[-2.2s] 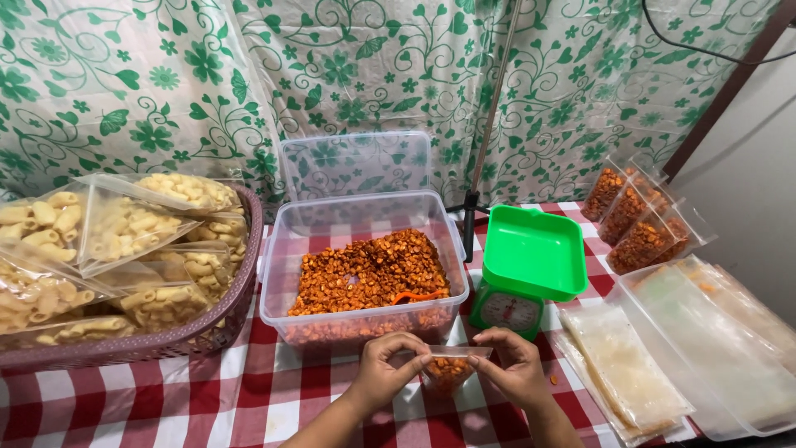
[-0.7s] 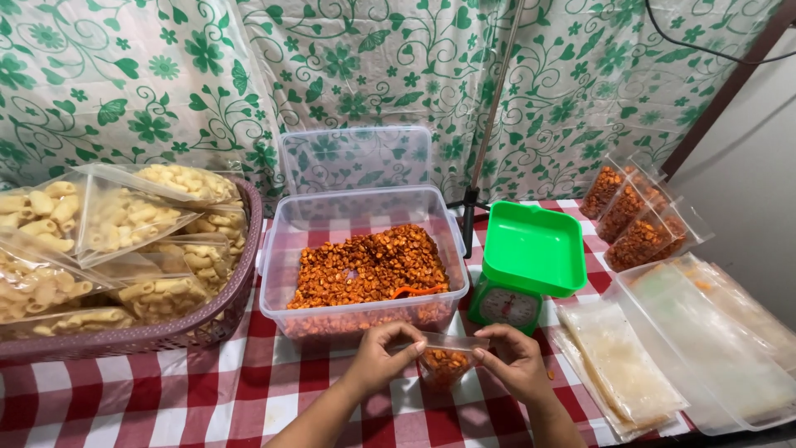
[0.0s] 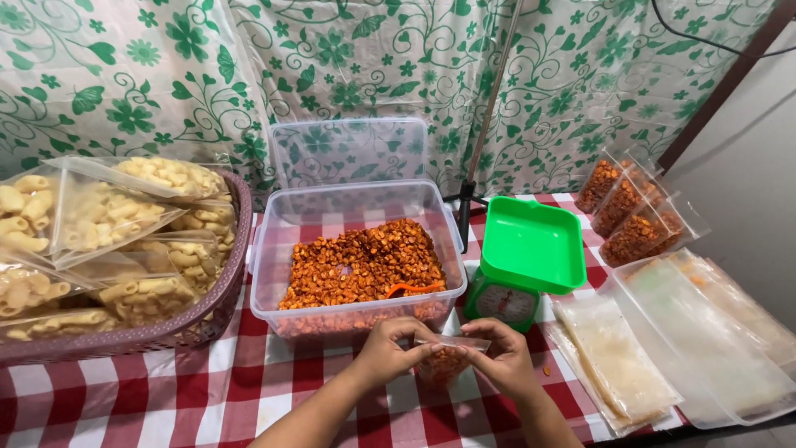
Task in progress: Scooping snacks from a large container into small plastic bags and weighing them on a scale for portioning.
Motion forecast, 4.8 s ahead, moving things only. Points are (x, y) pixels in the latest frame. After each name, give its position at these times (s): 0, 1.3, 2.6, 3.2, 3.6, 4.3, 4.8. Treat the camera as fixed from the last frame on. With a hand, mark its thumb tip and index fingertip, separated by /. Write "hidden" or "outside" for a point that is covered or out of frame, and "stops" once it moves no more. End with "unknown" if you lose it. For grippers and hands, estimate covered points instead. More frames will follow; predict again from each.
left hand: (438, 347)/(436, 343) (426, 345)/(427, 343) (419, 346)/(420, 344) (417, 342)/(417, 344) (428, 355)/(426, 337) (426, 350)/(427, 347) (421, 350)/(420, 344)
right hand: (460, 349)/(465, 331) (469, 350)/(473, 336) (471, 352)/(477, 336) (474, 350)/(478, 335) (452, 363)/(456, 328) (448, 353)/(447, 332) (454, 355)/(454, 336)

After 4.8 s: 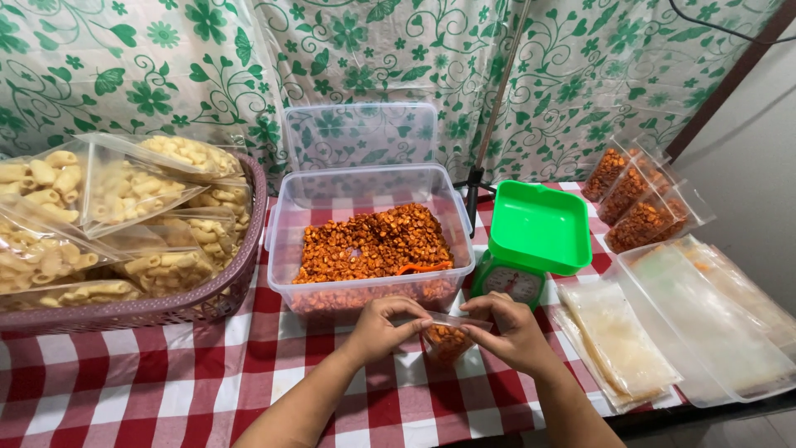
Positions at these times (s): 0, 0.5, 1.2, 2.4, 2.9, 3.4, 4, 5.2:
small clear bag of orange snacks: (446, 340) (446, 340) (504, 336) (579, 178) (581, 172) stops
empty clear plastic bag: (618, 337) (618, 337) (618, 337) (618, 337) (618, 337) (618, 337) (608, 307) (429, 338)
left hand: (431, 324)/(429, 319) (425, 325)/(424, 321) (440, 354)/(434, 314) (432, 351)/(426, 335) (477, 351)/(475, 330) (489, 371)/(491, 350) (470, 352)/(471, 333) (457, 383)/(420, 300)
right hand: (463, 329)/(462, 311) (466, 330)/(463, 310) (544, 317)/(527, 304) (599, 154)/(599, 151) (632, 179)/(648, 151) (579, 318)/(603, 294) (602, 312)/(606, 294) (468, 386)/(435, 328)

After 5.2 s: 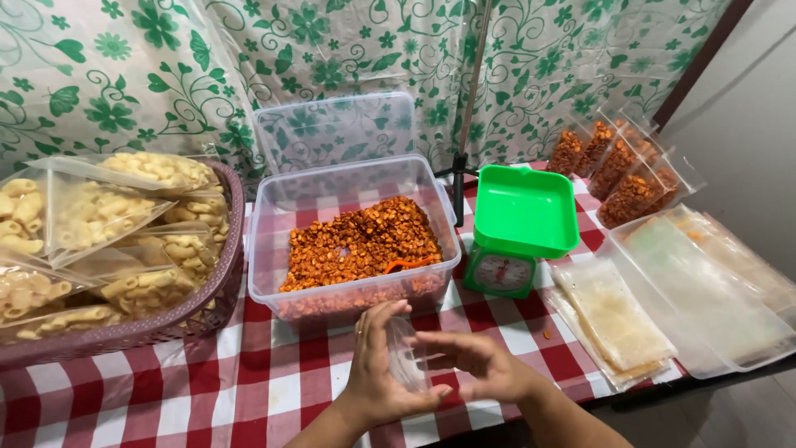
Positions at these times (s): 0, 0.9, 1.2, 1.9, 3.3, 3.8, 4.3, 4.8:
empty clear plastic bag: (405, 355) (423, 351) (428, 350) (415, 344) (406, 341) (406, 341) (401, 348) (400, 349)
left hand: (447, 391)/(402, 308) (448, 376)/(429, 314) (447, 378)/(434, 314) (439, 360)/(420, 306) (426, 358)/(408, 311) (403, 350)/(387, 316) (390, 349)/(375, 321) (385, 351)/(370, 322)
right hand: (455, 396)/(419, 335) (423, 344)/(433, 327) (413, 356)/(431, 326) (429, 337)/(415, 334) (413, 360)/(405, 331) (428, 358)/(412, 319) (431, 361)/(414, 318) (434, 361)/(417, 319)

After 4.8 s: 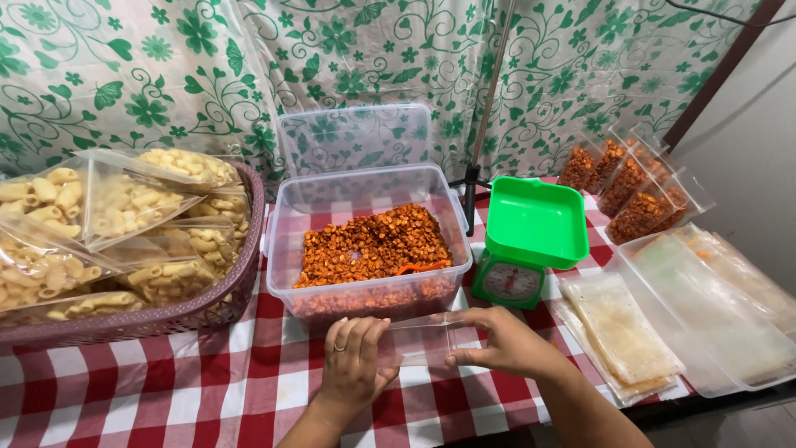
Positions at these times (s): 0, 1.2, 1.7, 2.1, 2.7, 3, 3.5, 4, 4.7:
empty clear plastic bag: (419, 342) (421, 344) (420, 346) (417, 346) (399, 332) (396, 331) (392, 340) (390, 335) (395, 333)
left hand: (397, 352)/(384, 322) (401, 356)/(383, 326) (393, 360)/(380, 328) (389, 358)/(379, 332) (337, 362)/(326, 335) (331, 355)/(324, 336) (337, 353)/(332, 351) (333, 349)/(332, 339) (333, 351)/(331, 364)
right hand: (446, 362)/(430, 321) (450, 364)/(434, 324) (452, 367)/(434, 325) (451, 368)/(433, 324) (438, 357)/(423, 314) (431, 357)/(417, 313) (431, 360)/(416, 320) (428, 354)/(411, 314) (432, 352)/(418, 313)

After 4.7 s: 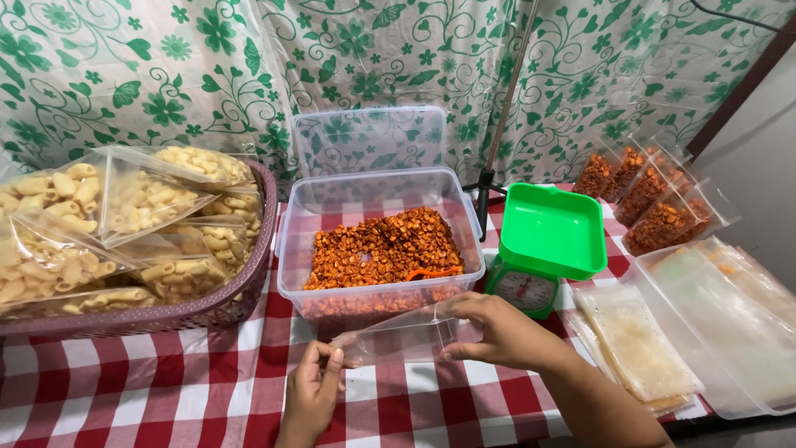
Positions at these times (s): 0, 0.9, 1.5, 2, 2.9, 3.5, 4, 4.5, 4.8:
empty clear plastic bag: (403, 337) (391, 334) (393, 331) (398, 328) (384, 338) (385, 337) (379, 342) (385, 333) (388, 332)
left hand: (340, 353)/(338, 366) (315, 344)/(326, 340) (350, 351)/(350, 355) (332, 351)/(326, 324) (323, 344)/(328, 350) (324, 347)/(328, 337) (313, 349)/(322, 347) (316, 351)/(324, 334) (350, 357)/(334, 336)
right hand: (441, 359)/(428, 318) (426, 361)/(419, 317) (436, 352)/(426, 308) (440, 352)/(427, 304) (424, 362)/(417, 315) (426, 359)/(417, 314) (417, 365)/(410, 320) (424, 355)/(417, 311) (426, 353)/(420, 310)

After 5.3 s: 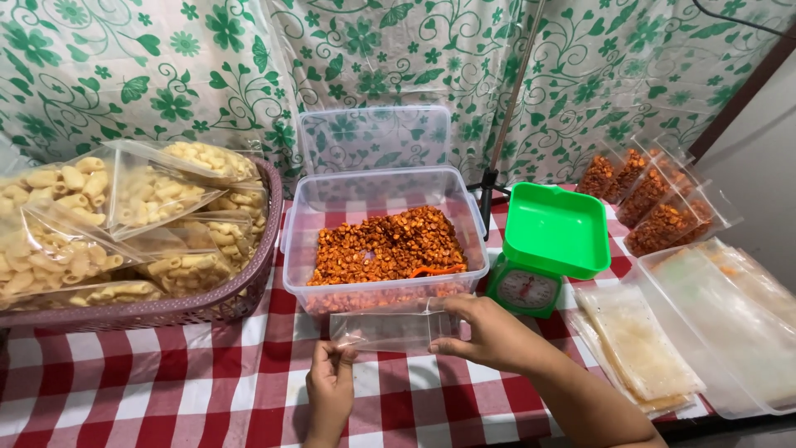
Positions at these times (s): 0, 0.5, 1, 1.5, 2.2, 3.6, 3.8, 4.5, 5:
empty clear plastic bag: (394, 329) (397, 326) (388, 335) (383, 339) (382, 340) (399, 337) (397, 336) (392, 327) (388, 327)
left hand: (350, 349)/(345, 355) (357, 355)/(338, 335) (330, 341)/(336, 333) (323, 346)/(330, 343) (319, 347)/(328, 344) (432, 346)/(398, 305) (428, 349)/(391, 311) (427, 339)/(391, 303) (423, 340)/(384, 301)
right hand: (431, 352)/(423, 309) (435, 348)/(430, 304) (426, 355)/(418, 312) (420, 361)/(413, 317) (418, 362)/(410, 318) (410, 348)/(395, 334) (418, 341)/(405, 319) (472, 294)/(459, 265) (448, 281)/(446, 264)

